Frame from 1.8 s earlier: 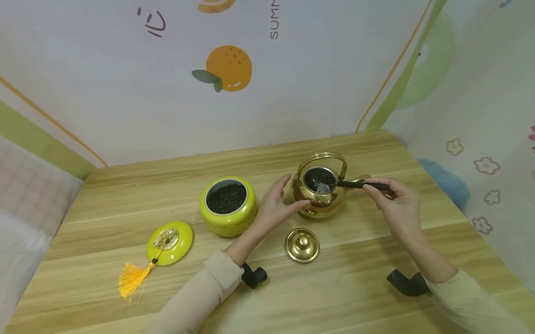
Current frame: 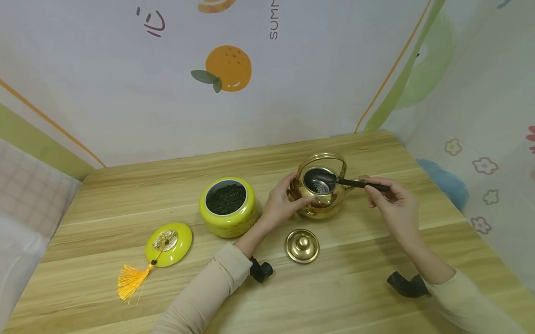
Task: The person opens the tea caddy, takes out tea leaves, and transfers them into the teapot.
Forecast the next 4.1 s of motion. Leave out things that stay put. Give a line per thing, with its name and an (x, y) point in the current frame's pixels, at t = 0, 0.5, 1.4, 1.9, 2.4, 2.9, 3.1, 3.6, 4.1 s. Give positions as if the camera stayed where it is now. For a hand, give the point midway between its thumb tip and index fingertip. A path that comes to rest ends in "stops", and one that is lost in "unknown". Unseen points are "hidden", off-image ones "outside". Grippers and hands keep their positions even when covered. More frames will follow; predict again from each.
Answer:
dark long-handled tea scoop: (351, 183) (403, 181) (386, 203) (378, 209) stops
right hand: (364, 185) (418, 183) (395, 210) (384, 221) (380, 221) (338, 220) (320, 230) (299, 246) (297, 246)

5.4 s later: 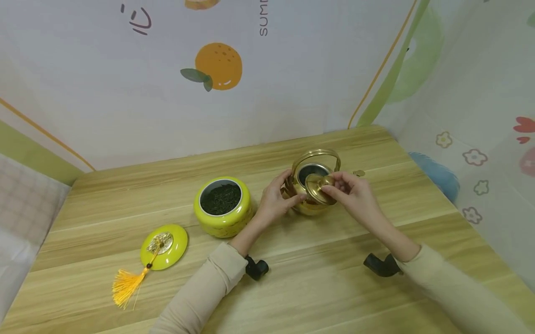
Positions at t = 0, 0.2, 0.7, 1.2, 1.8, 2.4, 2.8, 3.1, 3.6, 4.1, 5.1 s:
round brass teapot lid: (321, 187) (315, 181) (314, 177) stops
right hand: (321, 186) (317, 179) (313, 172) stops

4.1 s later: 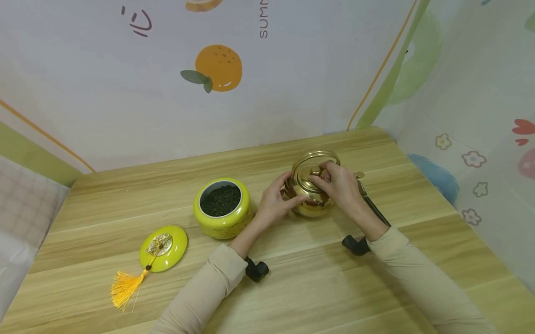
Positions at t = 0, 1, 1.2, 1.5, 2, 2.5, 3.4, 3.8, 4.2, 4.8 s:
left hand: (295, 183) (296, 184) (295, 183) (296, 183) (291, 184) (258, 219) (156, 240) (159, 241) (161, 243) (158, 237)
right hand: (310, 173) (310, 174) (310, 174) (309, 174) (315, 173) (275, 181) (232, 198) stops

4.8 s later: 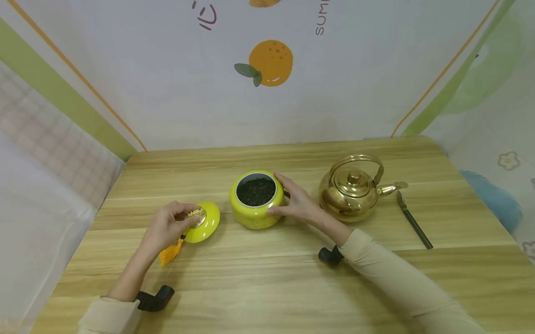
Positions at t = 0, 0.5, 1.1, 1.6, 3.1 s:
yellow tea caddy lid with orange tassel: (199, 222) (227, 191) (255, 185) stops
left hand: (195, 216) (221, 184) (251, 177) (255, 179) (256, 181)

